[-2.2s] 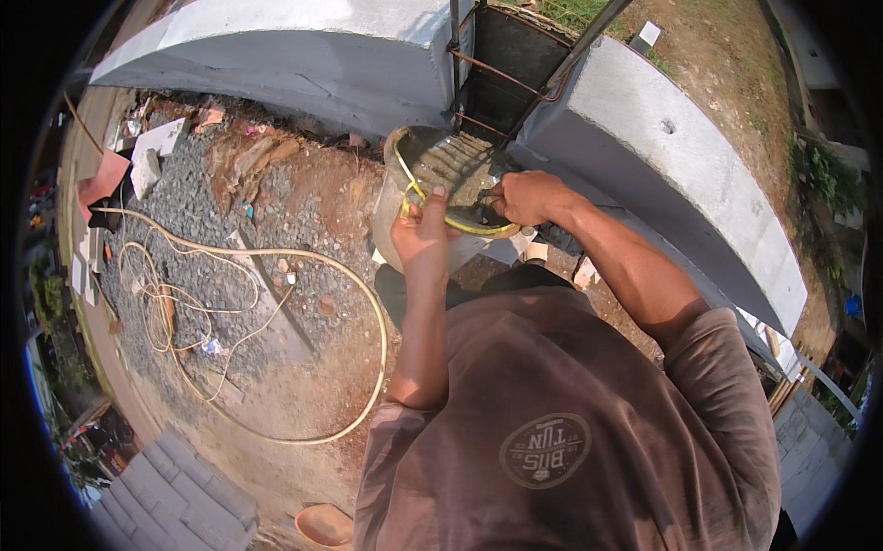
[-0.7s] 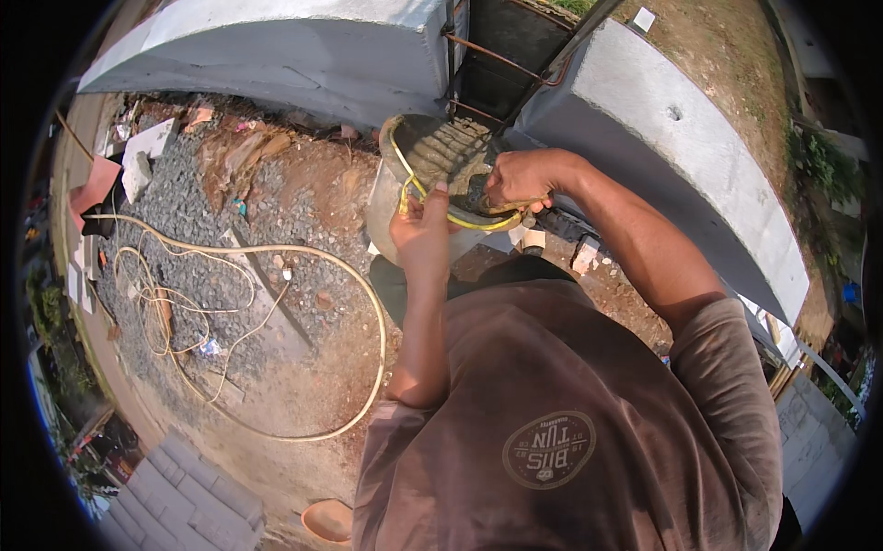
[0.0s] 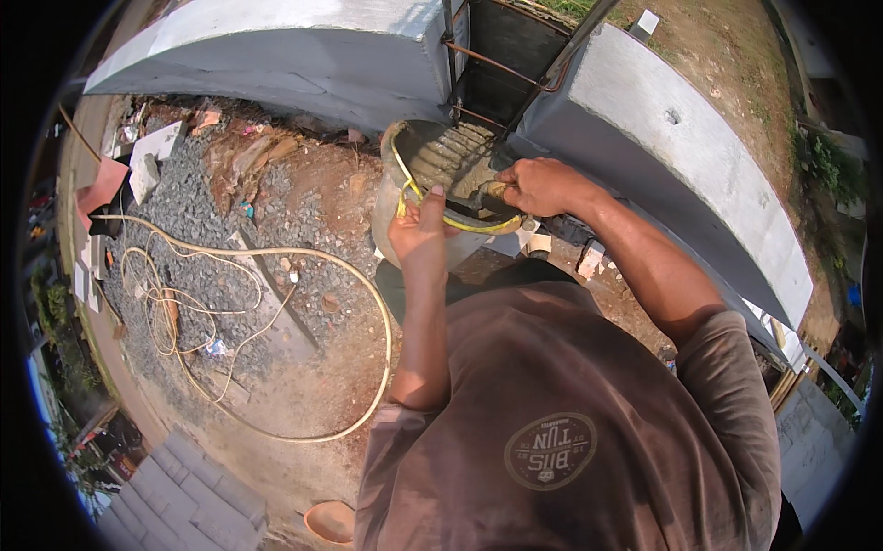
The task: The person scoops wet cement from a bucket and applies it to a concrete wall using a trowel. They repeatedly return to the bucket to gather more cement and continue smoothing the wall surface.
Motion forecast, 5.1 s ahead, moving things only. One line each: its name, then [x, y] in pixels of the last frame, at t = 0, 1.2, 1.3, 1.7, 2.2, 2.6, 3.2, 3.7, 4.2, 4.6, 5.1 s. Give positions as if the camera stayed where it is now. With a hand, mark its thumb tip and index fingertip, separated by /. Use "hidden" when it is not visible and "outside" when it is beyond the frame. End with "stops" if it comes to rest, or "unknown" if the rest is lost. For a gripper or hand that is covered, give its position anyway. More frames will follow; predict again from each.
cement bucket with yellow handle: [443, 182] [415, 223] [410, 229] [352, 231] [380, 239] [413, 237] [426, 222] [416, 224] [403, 238] [403, 246] [418, 240]
trowel with wooden handle: [483, 193] [434, 183] [426, 195] [376, 227] [399, 216] [439, 209] [443, 245] [488, 182] [527, 188] [501, 184] [425, 209]
left hand: [434, 188]/[437, 201] [336, 230]/[341, 229] [324, 232]/[329, 226] [256, 242]/[264, 235] [295, 232]/[308, 239] [324, 213]/[338, 219] [347, 241]/[359, 235] [347, 250]/[359, 244] [333, 272]/[346, 268] [336, 280]/[348, 277] [339, 244]/[355, 249]
right hand: [515, 189]/[512, 182] [501, 201]/[496, 185] [472, 203]/[461, 190] [457, 238]/[424, 215] [472, 221]/[459, 207] [500, 219]/[485, 204] [519, 268]/[503, 243] [521, 202]/[524, 201] [567, 220]/[566, 217] [533, 210]/[535, 213] [476, 228]/[465, 214]

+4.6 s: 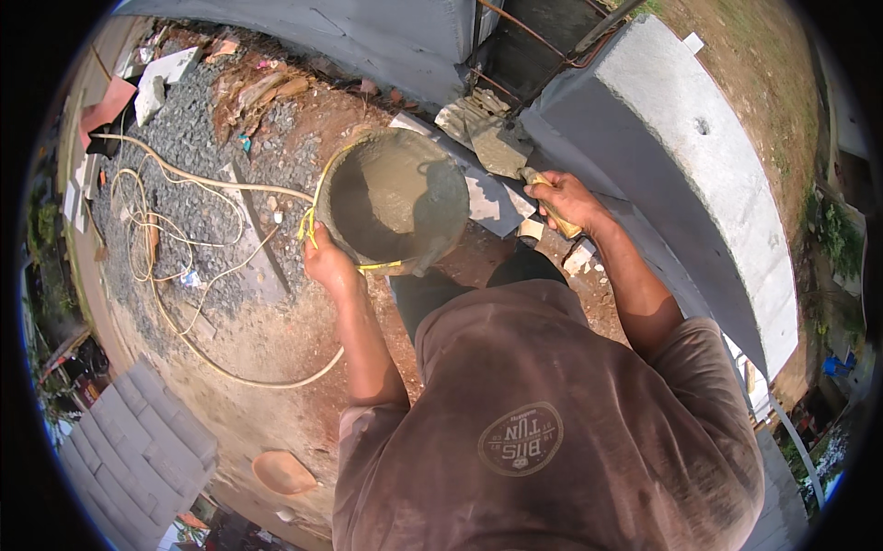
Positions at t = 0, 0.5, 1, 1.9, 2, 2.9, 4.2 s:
cement bucket with yellow handle: [392, 200] [408, 196] [374, 174] [405, 200] [419, 203] [420, 183] [415, 195]
trowel with wooden handle: [508, 158] [423, 167] [405, 199] [448, 137] [453, 132] [430, 219] [460, 151]
left hand: [316, 222]/[329, 222] [324, 185]/[340, 194] [265, 191]/[277, 181] [311, 176]/[325, 182] [330, 166]/[342, 178] [332, 194]/[344, 191] [349, 189]/[360, 206]
right hand: [534, 193]/[536, 196] [471, 198]/[463, 181] [474, 208]/[451, 183] [502, 175]/[474, 147] [500, 166]/[475, 139] [488, 255]/[477, 224] [499, 176]/[485, 158]

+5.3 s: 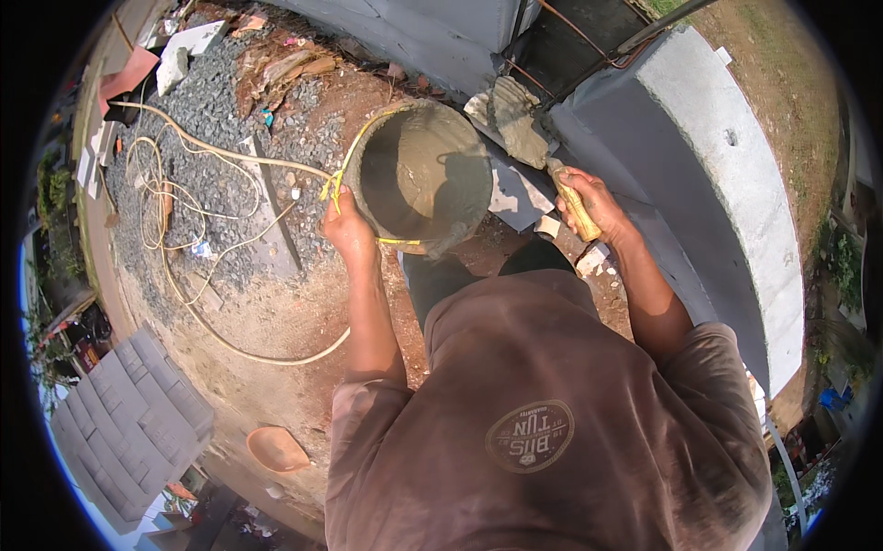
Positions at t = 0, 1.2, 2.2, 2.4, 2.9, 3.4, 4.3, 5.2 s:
cement bucket with yellow handle: [417, 176] [440, 175] [395, 191] [365, 220] [373, 228] [372, 220] [352, 262] [350, 254]
trowel with wooden handle: [528, 141] [452, 155] [518, 149] [512, 164] [522, 140] [524, 112] [509, 100] [518, 105]
left hand: [341, 186]/[355, 185] [355, 163]/[367, 176] [322, 221]/[329, 214] [301, 255]/[308, 249] [309, 266]/[311, 259] [309, 261]/[313, 253] [309, 307]/[316, 303] [310, 301]/[313, 294]
right hand: [558, 181]/[549, 173] [510, 195]/[492, 171] [548, 195]/[539, 181] [543, 192]/[538, 185] [542, 170]/[536, 168] [519, 165]/[539, 132] [550, 127]/[548, 123] [552, 123]/[550, 117]

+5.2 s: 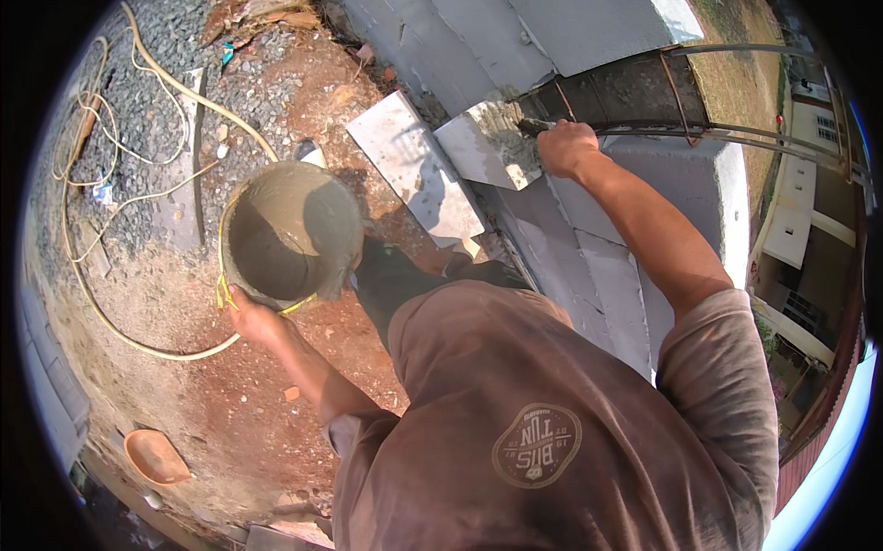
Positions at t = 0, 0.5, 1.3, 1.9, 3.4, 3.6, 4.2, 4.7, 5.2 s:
cement bucket with yellow handle: [291, 234] [310, 222] [363, 200] [407, 193] [453, 138] [469, 148] [476, 157] [532, 196] [452, 164]
trowel with wooden handle: [530, 125] [521, 168] [500, 167] [536, 173] [428, 160] [492, 107] [467, 190] [484, 201] [450, 209]
left hand: [231, 286]/[233, 277] [242, 268]/[245, 263] [274, 229]/[278, 217] [323, 198]/[334, 198] [311, 113]/[328, 101] [340, 102]/[353, 94] [388, 94]/[392, 93] [480, 131]/[478, 147] [345, 157]/[355, 156]
right hand: [559, 153]/[553, 147] [552, 225]/[562, 208] [508, 206]/[502, 206] [562, 233]/[567, 218] [498, 221]/[471, 186] [546, 184]/[517, 145] [532, 225]/[504, 196] [530, 239]/[517, 214] [518, 278]/[496, 242]

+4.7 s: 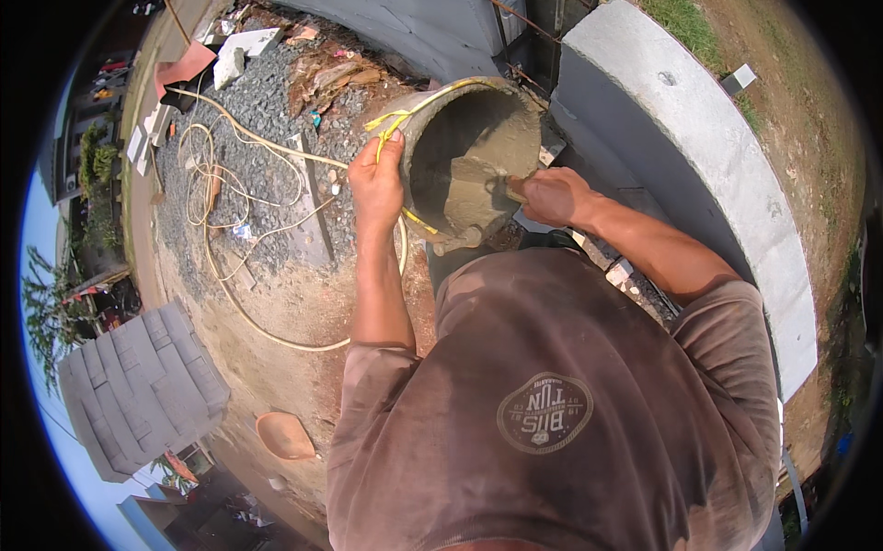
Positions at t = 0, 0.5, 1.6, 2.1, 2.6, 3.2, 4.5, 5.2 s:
cement bucket with yellow handle: [469, 161] [442, 158] [360, 277] [355, 305] [471, 400] [547, 445] [594, 449] [616, 484]
trowel with wooden handle: [480, 179] [446, 191] [549, 149] [535, 141] [541, 144] [498, 152] [435, 199] [372, 464]
left hand: [395, 135]/[407, 144] [360, 174]/[370, 172] [321, 311]/[335, 315] [335, 352]/[350, 350] [449, 426]/[459, 422] [562, 481]/[566, 470] [617, 472]/[623, 463] [636, 490]/[643, 476]
right hand: [531, 203]/[521, 184] [514, 236]/[502, 211] [555, 205]/[573, 187] [555, 191]/[567, 171] [563, 192]/[578, 178] [512, 181]/[525, 165] [482, 221]/[491, 211] [440, 374]/[425, 369]

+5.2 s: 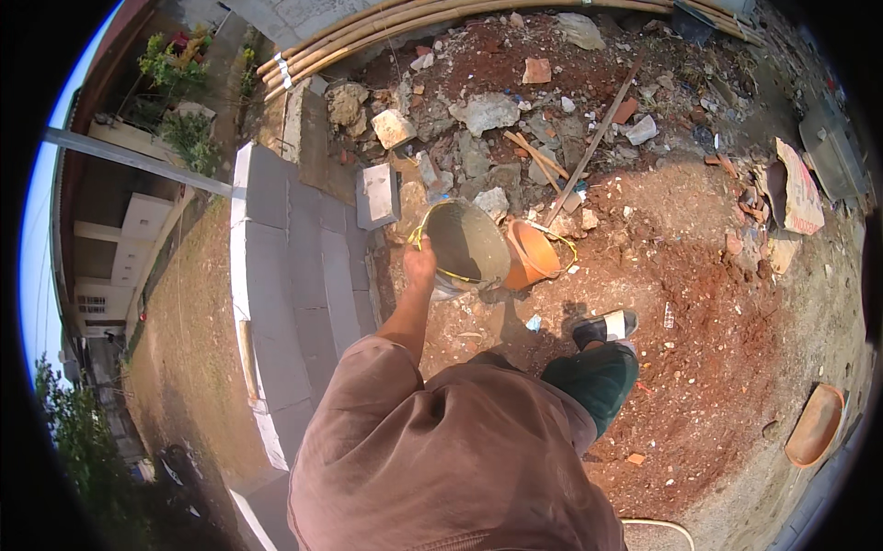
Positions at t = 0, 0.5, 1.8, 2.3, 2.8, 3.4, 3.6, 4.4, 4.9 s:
cement bucket with yellow handle: [462, 248] [505, 212] [675, 6] [710, 12] [761, 9] hidden hidden [779, 44] [809, 67]
trowel with wooden handle: [709, 485] [846, 314] [822, 225] hidden hidden hidden hidden [815, 159] [808, 156]
left hand: [424, 236]/[417, 247] [456, 209]/[448, 237] outside outside outside unknown
right hand: [570, 499]/[581, 504] [825, 327]/[821, 338] [805, 210]/[806, 215] unknown

